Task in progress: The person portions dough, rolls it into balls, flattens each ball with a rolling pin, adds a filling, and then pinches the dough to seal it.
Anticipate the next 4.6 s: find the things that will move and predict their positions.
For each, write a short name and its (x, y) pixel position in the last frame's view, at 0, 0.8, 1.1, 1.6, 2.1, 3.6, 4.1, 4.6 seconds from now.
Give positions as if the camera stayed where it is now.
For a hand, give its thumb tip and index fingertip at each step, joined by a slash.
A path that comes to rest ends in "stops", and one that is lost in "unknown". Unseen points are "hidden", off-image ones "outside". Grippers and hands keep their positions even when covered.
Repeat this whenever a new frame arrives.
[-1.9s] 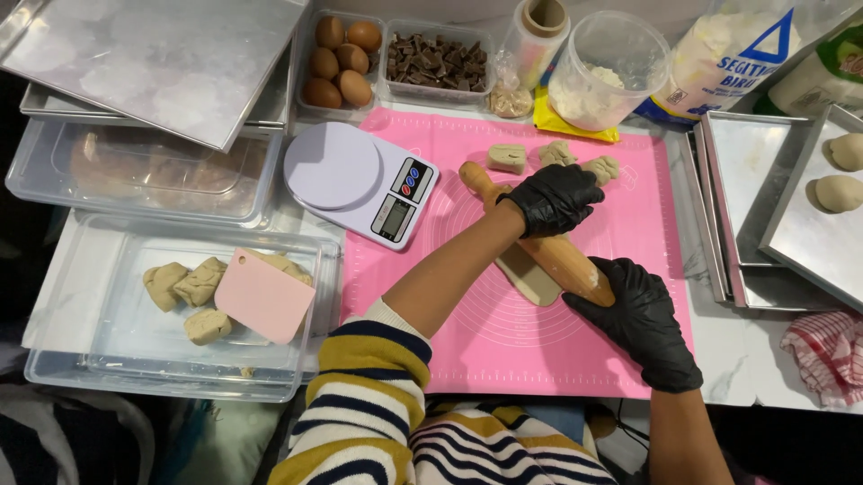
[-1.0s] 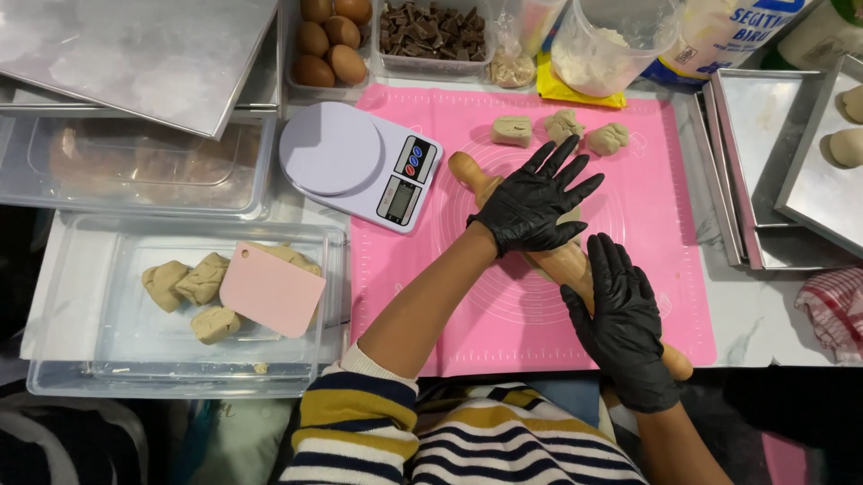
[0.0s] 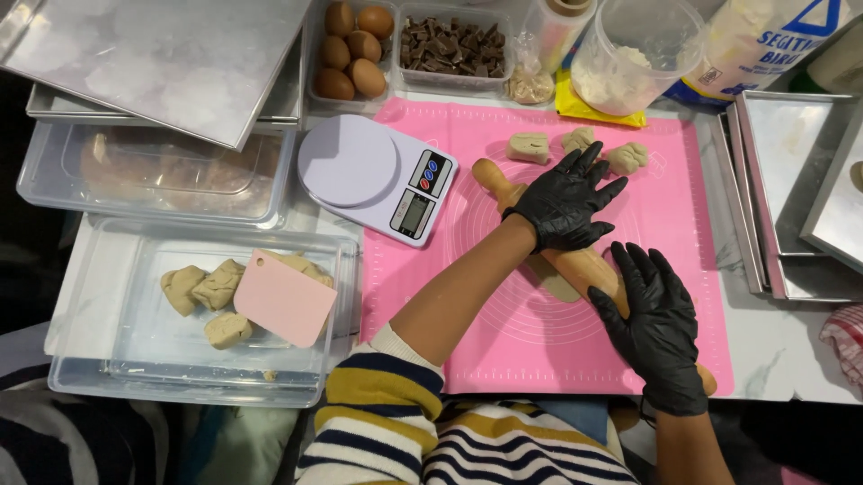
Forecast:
wooden rolling pin: (589, 272) (590, 271) (577, 281) (576, 286) (589, 271) (603, 255) (601, 274) (609, 248)
left hand: (613, 229)/(623, 182) (610, 229)/(621, 183) (595, 243)/(602, 201) (595, 242)/(598, 207) (605, 215)/(602, 189) (632, 178)/(619, 169) (564, 188)/(578, 166) (557, 215)/(573, 187)
right hand: (595, 295)/(618, 246) (594, 294)/(620, 239) (572, 314)/(607, 258) (571, 322)/(602, 267) (620, 277)/(639, 234) (609, 286)/(628, 223) (594, 317)/(608, 260) (613, 296)/(618, 240)

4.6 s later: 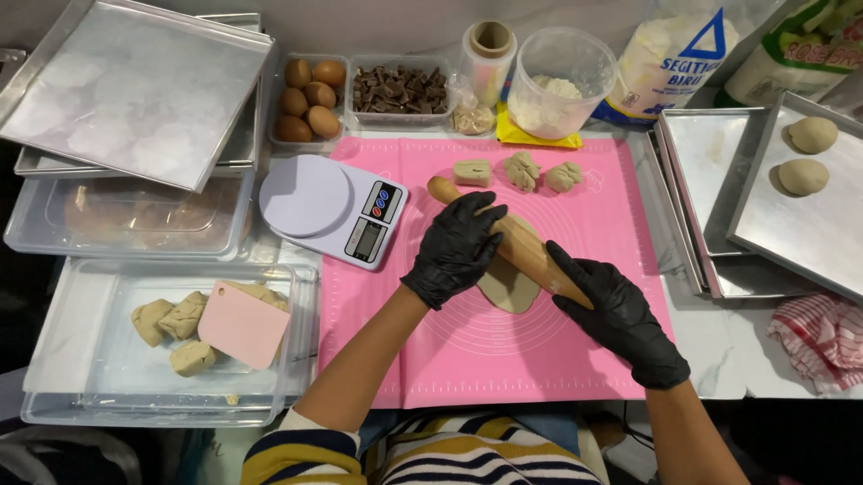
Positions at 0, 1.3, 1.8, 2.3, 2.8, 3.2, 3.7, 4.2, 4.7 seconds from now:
wooden rolling pin: (539, 261) (533, 275) (624, 269) (645, 241) (642, 231) (644, 231) stops
left hand: (497, 234)/(506, 207) (513, 256)/(523, 216) (496, 243)/(505, 211) (541, 275)/(539, 222) (540, 278)/(539, 224) (541, 275)/(541, 220) (506, 248)/(511, 197) (398, 87)/(394, 80) (375, 55)/(374, 56)
right hand: (551, 306)/(549, 253) (516, 307)/(537, 252) (631, 329)/(660, 264) (633, 287)/(668, 242) (623, 245)/(657, 200) (610, 240)/(653, 193) (561, 178)/(558, 167) (557, 186)/(551, 177) (559, 184)/(552, 178)

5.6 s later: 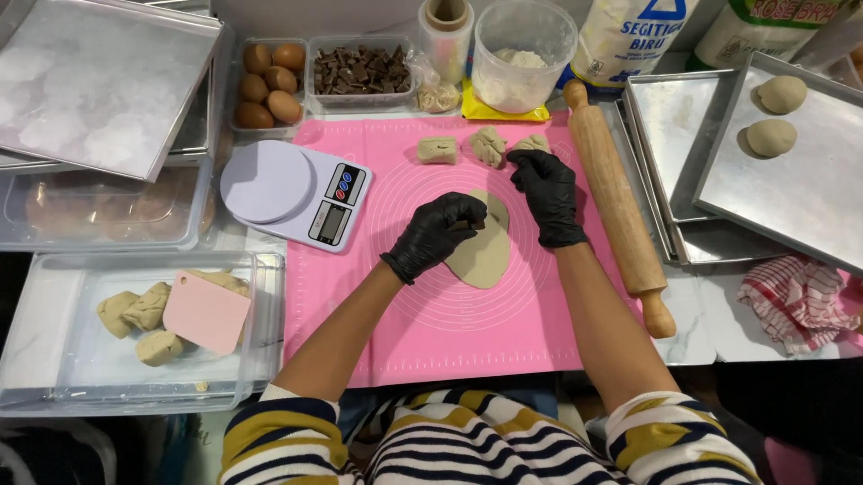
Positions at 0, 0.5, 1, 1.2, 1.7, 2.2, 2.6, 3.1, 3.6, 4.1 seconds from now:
flattened beige dough piece: (479, 244) (479, 244) (479, 244) (472, 238) (471, 242) (480, 242) (469, 233) (480, 228) (475, 228) (458, 219)
square chocolate chunk: (418, 159) (476, 233) (471, 230) (471, 230) (471, 230) (471, 230) (471, 230) hidden hidden hidden
left hand: (478, 232)/(483, 218) (474, 245)/(473, 231) (449, 214)/(439, 193) (448, 215)/(441, 203) (460, 214)/(461, 207) (484, 270)/(479, 249) (489, 272)/(474, 275) (457, 225)/(462, 220) (464, 221)/(462, 217) (460, 203)/(450, 189)
right hand: (521, 160)/(512, 155) (520, 160)/(512, 154) (492, 186)/(479, 171) (481, 201)/(465, 176) (475, 206)/(470, 197) (469, 210)/(462, 199) (471, 209)/(464, 198) (477, 214)/(469, 202) (476, 215)/(470, 206) (472, 219)/(468, 200)

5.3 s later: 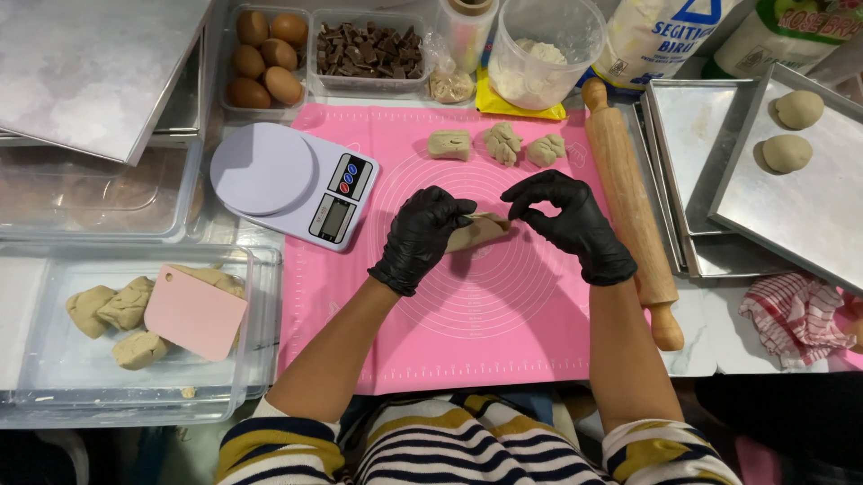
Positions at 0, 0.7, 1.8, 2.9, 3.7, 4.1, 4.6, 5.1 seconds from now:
flattened beige dough piece: (475, 230) (476, 231) (484, 233) (476, 243) (462, 244) (462, 239) (463, 237) (472, 221)
left hand: (471, 220)/(474, 207) (476, 225)/(476, 213) (486, 234)/(485, 225) (490, 247)/(475, 221) (440, 243)/(439, 229) (456, 219)/(448, 204) (458, 229)/(450, 195) (462, 219)/(463, 174)
right hand: (516, 215)/(507, 211) (502, 228)/(498, 212) (493, 231)/(499, 208) (471, 238)/(467, 218) (476, 243)/(469, 228) (474, 237)/(470, 224) (476, 233)/(473, 220) (463, 226)/(472, 203)

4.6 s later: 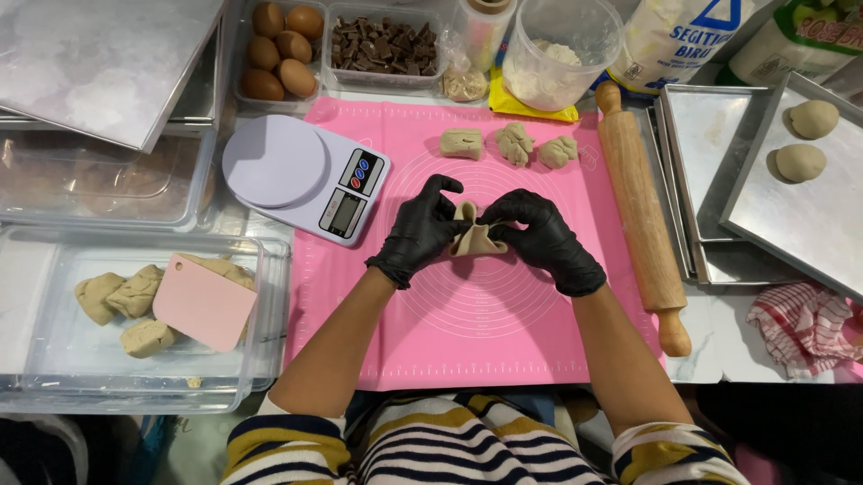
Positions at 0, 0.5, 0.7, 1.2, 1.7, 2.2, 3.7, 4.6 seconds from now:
flattened beige dough piece: (473, 236) (484, 220) (476, 222) (479, 219) (476, 222) (474, 224) (473, 228) (471, 237)
left hand: (469, 228)/(461, 194) (474, 217)/(476, 173) (461, 216)/(473, 163) (460, 211)/(461, 197) (466, 212)/(473, 202) (466, 211)/(466, 205) (466, 217)/(462, 213) (486, 239)/(481, 225)
right hand: (486, 232)/(483, 219) (474, 225)/(484, 202) (473, 219)/(470, 185) (484, 212)/(484, 198) (478, 217)/(481, 201) (485, 217)/(484, 201) (491, 233)/(490, 225) (473, 230)/(476, 225)

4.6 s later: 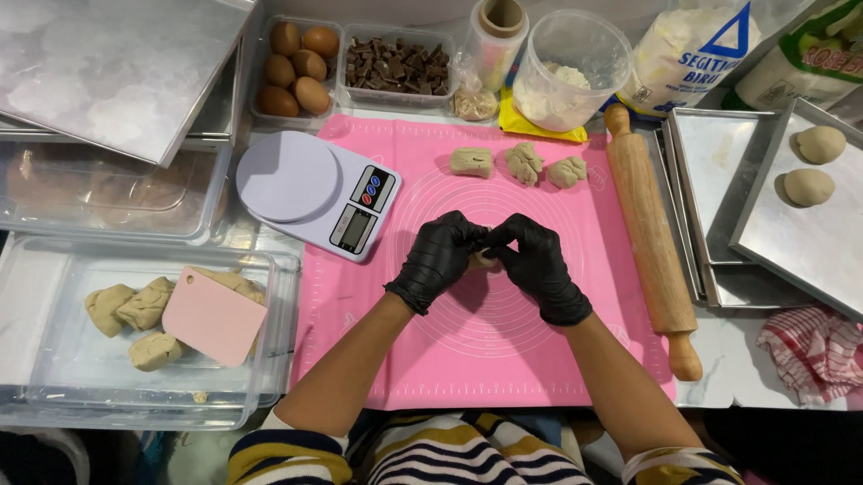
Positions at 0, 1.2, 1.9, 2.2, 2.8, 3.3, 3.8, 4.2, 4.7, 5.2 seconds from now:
flattened beige dough piece: (481, 256) (494, 236) (485, 247) (484, 249) (490, 249) (502, 242) (485, 240) (476, 231) (474, 229) (495, 243)
left hand: (496, 258)/(492, 244) (489, 239)/(482, 235) (480, 246)/(492, 224) (481, 248)/(490, 228) (477, 216)/(473, 201) (499, 206)/(523, 224) (485, 210)/(491, 206) (516, 231)/(499, 203) (503, 219)/(499, 202) (509, 270)/(495, 194)
right hand: (484, 249)/(487, 244) (496, 229)/(495, 209) (505, 246)/(500, 218) (494, 241)/(491, 226) (477, 257)/(479, 224) (502, 237)/(507, 223) (493, 247)/(492, 224) (487, 241)/(488, 230) (484, 238)/(488, 235) (501, 217)/(504, 213)

